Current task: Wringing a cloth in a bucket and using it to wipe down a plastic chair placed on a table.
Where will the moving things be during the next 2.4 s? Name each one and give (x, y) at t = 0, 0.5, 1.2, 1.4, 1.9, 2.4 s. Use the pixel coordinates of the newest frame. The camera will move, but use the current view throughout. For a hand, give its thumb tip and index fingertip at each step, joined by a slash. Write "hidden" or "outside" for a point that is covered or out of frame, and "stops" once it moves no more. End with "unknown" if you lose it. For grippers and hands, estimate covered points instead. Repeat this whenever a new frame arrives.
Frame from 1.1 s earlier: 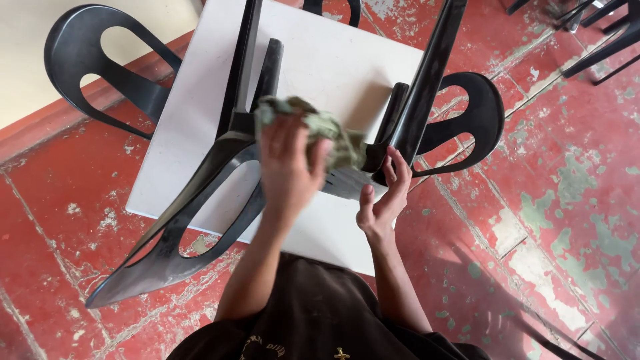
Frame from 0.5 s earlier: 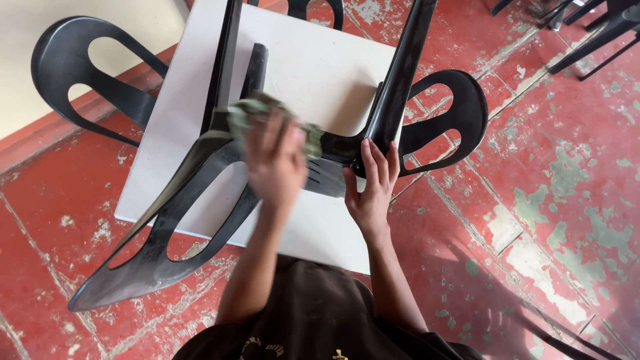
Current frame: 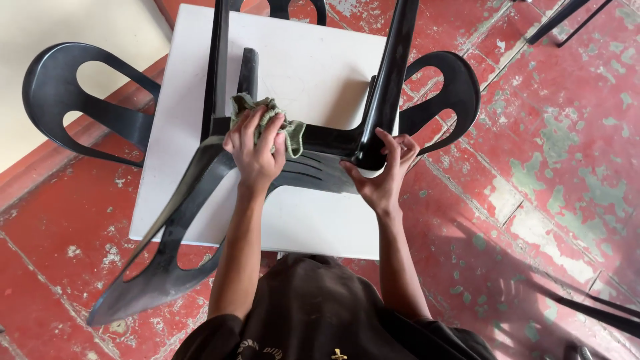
black plastic chair: (255, 138) (216, 126) (235, 120) (244, 123) (257, 142) (236, 149)
green cloth: (266, 120) (300, 138) (357, 105) (362, 93) (384, 100) (355, 158)
left hand: (281, 131)/(281, 116) (316, 171)/(325, 154) (321, 138)/(325, 123) (313, 134)/(322, 118) (325, 152)/(337, 146) (339, 163)/(335, 152)
right hand: (343, 162)/(379, 131) (316, 192)/(334, 166) (355, 113)/(368, 96) (357, 102)/(370, 81) (375, 106)/(383, 87) (341, 175)/(345, 161)

